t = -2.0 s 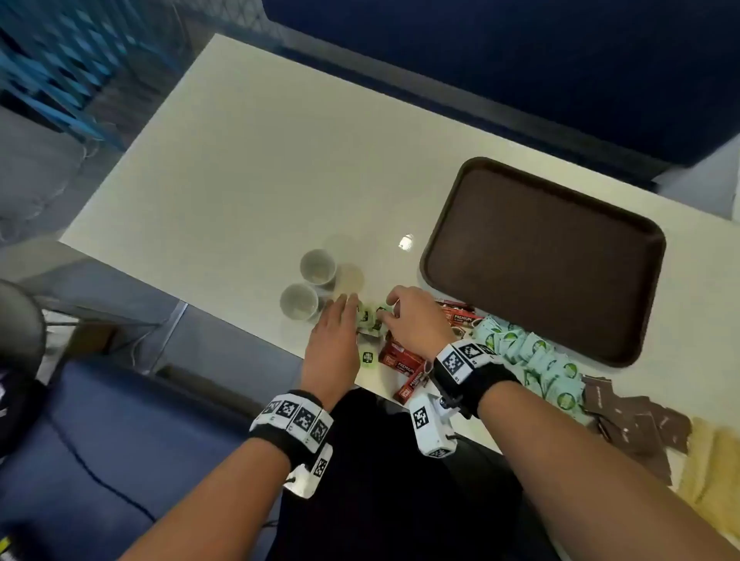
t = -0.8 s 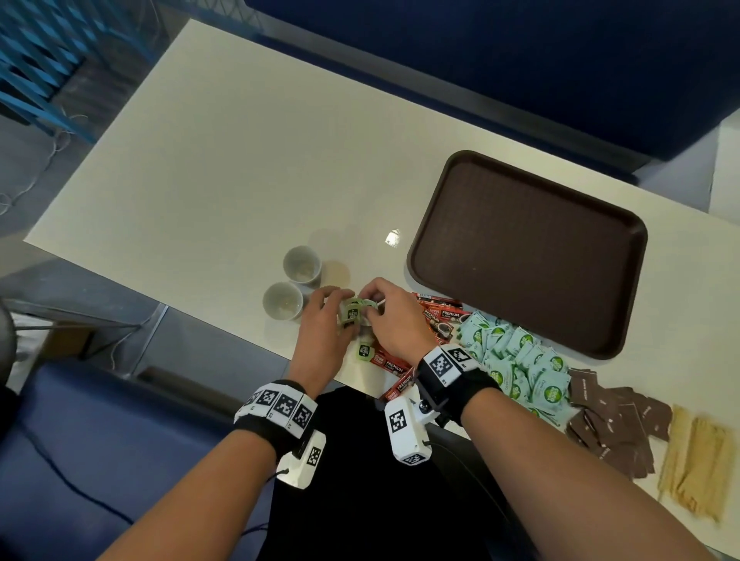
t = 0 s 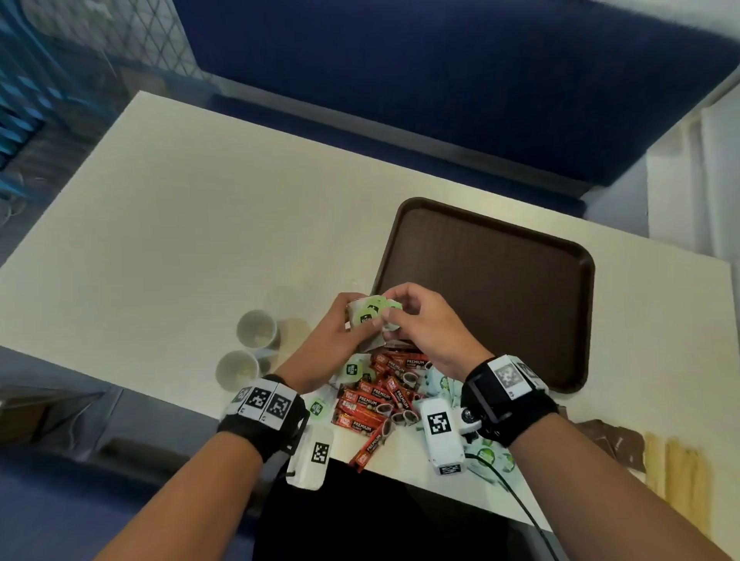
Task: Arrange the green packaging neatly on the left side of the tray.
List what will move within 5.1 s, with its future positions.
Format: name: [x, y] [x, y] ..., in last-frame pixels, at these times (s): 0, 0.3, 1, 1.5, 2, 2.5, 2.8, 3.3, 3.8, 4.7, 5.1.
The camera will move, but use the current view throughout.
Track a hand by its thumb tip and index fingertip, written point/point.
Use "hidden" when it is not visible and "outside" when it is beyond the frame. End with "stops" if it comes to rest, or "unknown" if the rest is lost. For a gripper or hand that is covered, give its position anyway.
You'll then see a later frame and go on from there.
green tea bag: hidden hidden hidden [446, 213] [443, 207] [423, 211] [420, 207] [418, 202] [420, 202] [421, 182] [421, 182]
stack of green tea bags: [371, 312] [407, 285] [421, 241] [411, 231] [388, 231] [377, 202] [378, 200] [373, 202] [378, 205] [394, 206] [387, 214]
left hand: [381, 317]/[372, 303] [412, 281]/[412, 272] [423, 238]/[424, 228] [416, 228]/[417, 215] [391, 225]/[392, 216] [383, 200]/[377, 191] [383, 198]/[377, 189] [379, 199]/[373, 189] [383, 203]/[379, 194] [395, 196]/[398, 201] [391, 201]/[395, 197]
right hand: [383, 312]/[381, 302] [417, 278]/[414, 268] [446, 232]/[449, 226] [455, 214]/[454, 212] [445, 207]/[446, 201] [427, 209]/[428, 204] [423, 206]/[424, 200] [420, 203]/[423, 195] [424, 206]/[429, 191] [400, 210]/[415, 187] [405, 202]/[398, 186]

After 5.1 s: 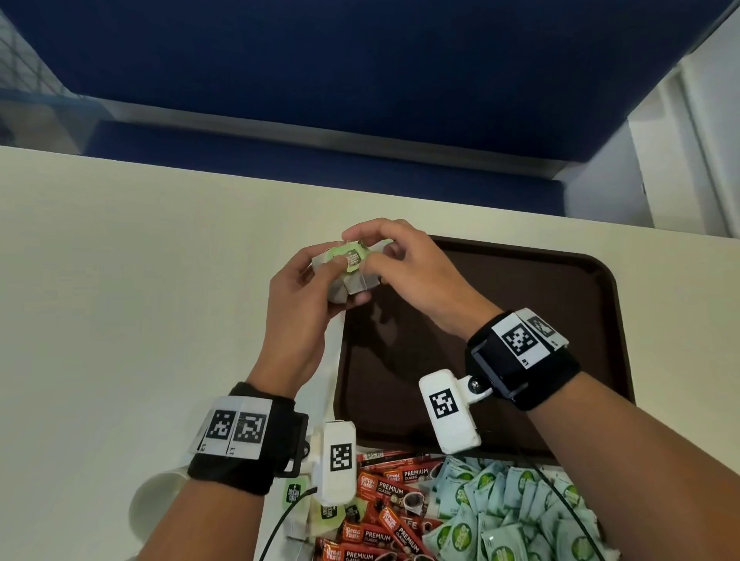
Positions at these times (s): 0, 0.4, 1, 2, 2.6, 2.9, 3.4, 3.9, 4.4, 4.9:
green tea bag: [353, 261] [376, 238] [380, 255] hidden hidden hidden [374, 246] stops
green tea bag: hidden hidden hidden [348, 263] [363, 260] [367, 255] [403, 236] [375, 272] [375, 269] [374, 265]
stack of green tea bags: [338, 278] [330, 269] [321, 270] [335, 277] [342, 281] [342, 275] [326, 268] [318, 271] [323, 270] [328, 271]
left hand: [339, 260]/[344, 248] [322, 257]/[326, 255] [314, 258]/[318, 254] [336, 257]/[341, 251] [344, 259]/[350, 253] [337, 263]/[340, 257] [322, 264]/[320, 260] [313, 266]/[311, 262] [317, 266]/[316, 262] [338, 263]/[338, 256]
right hand: [360, 258]/[345, 237] [387, 233]/[393, 226] [384, 248]/[385, 239] [349, 263]/[357, 247] [374, 254]/[376, 239] [381, 249]/[383, 235] [412, 238]/[413, 228] [387, 265]/[382, 255] [387, 259]/[388, 240] [367, 256]/[370, 251]

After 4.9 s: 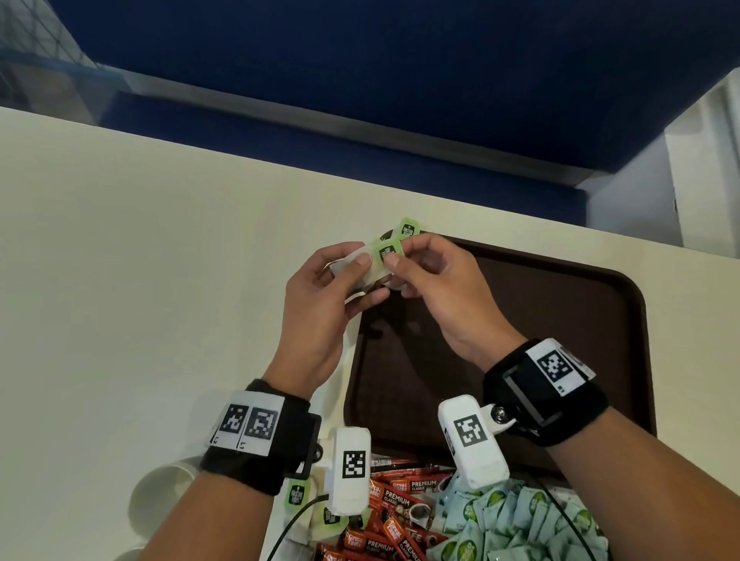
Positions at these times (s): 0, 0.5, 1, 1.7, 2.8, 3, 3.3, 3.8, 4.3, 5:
green tea bag: [380, 257] [408, 259] [394, 285] [394, 276] stops
green tea bag: hidden [339, 267] [340, 270] [363, 272] [389, 304] [391, 295] stops
stack of green tea bags: [350, 268] [332, 273] [334, 276] [351, 279] [348, 276] [350, 277] [349, 275] [391, 273] [390, 319] [392, 305]
left hand: [362, 261]/[361, 253] [325, 273]/[328, 259] [325, 275]/[329, 262] [348, 273]/[347, 262] [334, 285]/[334, 270] [337, 286]/[337, 271] [337, 284]/[335, 268] [363, 288]/[357, 277] [342, 301]/[337, 288] [338, 305]/[334, 292]
right hand: [392, 256]/[395, 251] [417, 253]/[419, 245] [398, 273]/[396, 265] [389, 258]/[386, 256] [396, 290]/[386, 284] [398, 282]/[387, 273] [397, 279]/[390, 261] [404, 270]/[408, 264] [397, 308]/[398, 305] [398, 297]/[401, 286]

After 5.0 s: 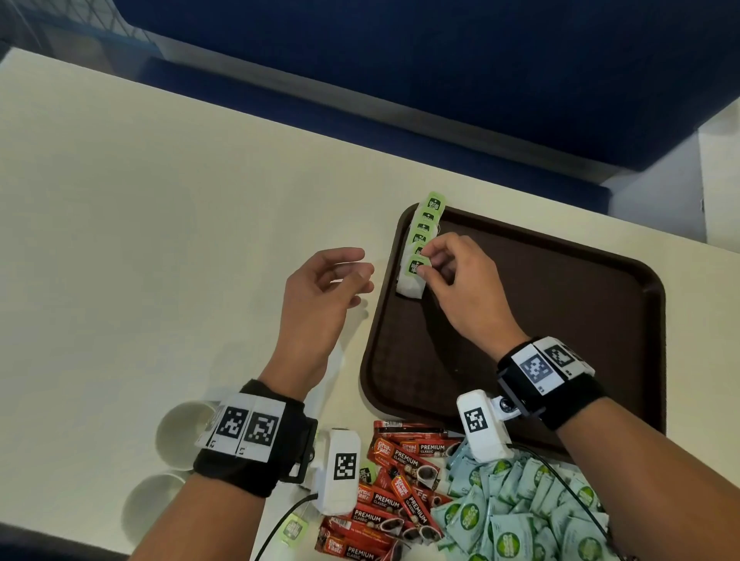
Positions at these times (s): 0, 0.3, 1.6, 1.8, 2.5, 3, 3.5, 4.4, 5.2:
green tea bag: hidden hidden hidden hidden [384, 405] [464, 396] [436, 325] [412, 290] [408, 288]
green tea bag: hidden hidden [308, 457] [306, 457] [359, 370] [430, 353] [389, 317] [360, 284] [366, 282]
green tea bag: [293, 530] [293, 530] [304, 506] [300, 508] [294, 446] hidden hidden hidden hidden
left hand: [364, 266]/[360, 254] [360, 268]/[358, 257] [312, 533]/[281, 502] [305, 530]/[287, 502] [312, 451]/[306, 427] [455, 358]/[458, 374] [410, 331]/[407, 314] [374, 292]/[366, 277] [382, 289]/[372, 280]
right hand: [420, 267]/[424, 257] [422, 262]/[429, 248] [303, 453]/[319, 419] [306, 459]/[317, 423] [365, 377]/[374, 347] [448, 366]/[436, 320] [444, 337]/[434, 327] [414, 282]/[415, 273] [416, 274]/[429, 257]

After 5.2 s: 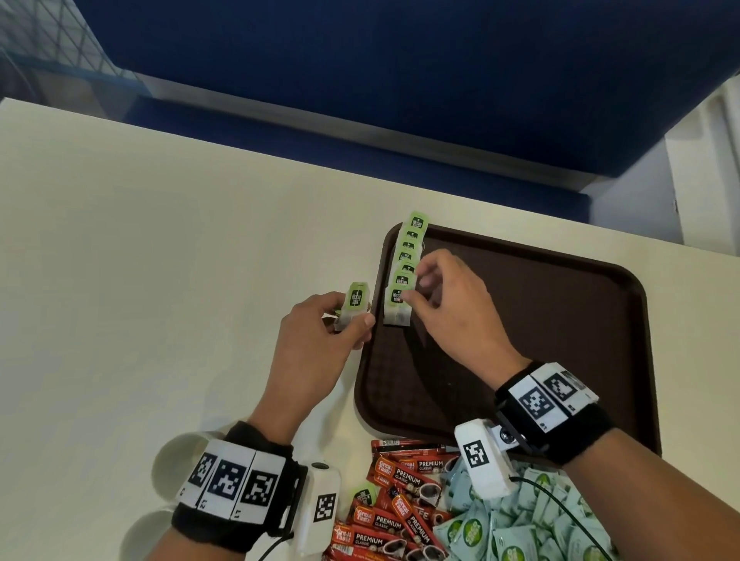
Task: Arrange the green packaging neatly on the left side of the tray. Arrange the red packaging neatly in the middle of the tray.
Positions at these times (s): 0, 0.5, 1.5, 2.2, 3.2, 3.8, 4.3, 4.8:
green tea bag: [355, 303] [406, 294] [397, 317] [393, 306] stops
green tea bag: hidden hidden [357, 312] [394, 341] [396, 331] stops
left hand: [370, 309]/[361, 300] [368, 291]/[374, 296] [365, 307]/[361, 310] [397, 327]/[387, 308] [367, 340]/[365, 331] [364, 342]/[364, 335] [362, 344]/[361, 337] [370, 439]/[377, 429]
right hand: [403, 292]/[415, 274] [417, 288]/[419, 286] [401, 309]/[406, 297] [397, 337]/[401, 323] [402, 326]/[409, 315] [403, 326]/[419, 309] [403, 327]/[420, 307] [404, 478]/[406, 445]

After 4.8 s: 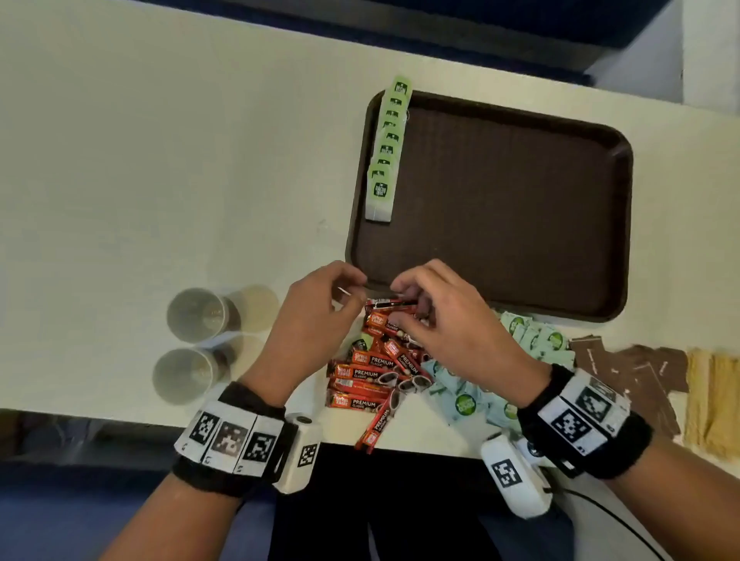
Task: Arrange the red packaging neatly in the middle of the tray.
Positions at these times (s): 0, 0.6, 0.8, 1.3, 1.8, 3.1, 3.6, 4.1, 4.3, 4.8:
green tea bag: [362, 342] hidden hidden hidden hidden [358, 300] [389, 256] [394, 214] [381, 222] [381, 212]
pile of red coffee sachets: [379, 361] [372, 356] [366, 359] [383, 350] [393, 339] [393, 344] [386, 340] stops
left hand: [361, 291]/[367, 282] [338, 358]/[350, 337] [348, 396]/[333, 332] [395, 427]/[358, 335] [391, 382]/[366, 339] [392, 373]/[376, 332] [376, 245]/[364, 206] [373, 246]/[365, 224] [357, 256]/[351, 238] [344, 267]/[342, 254]
right hand: [392, 315]/[393, 290] [379, 409]/[373, 386] [371, 403]/[379, 337] [395, 371]/[403, 313] [410, 375]/[411, 331] [353, 299]/[350, 293] [381, 253]/[382, 230] [404, 211]/[402, 205] [384, 213]/[383, 205] [385, 204]/[386, 188]

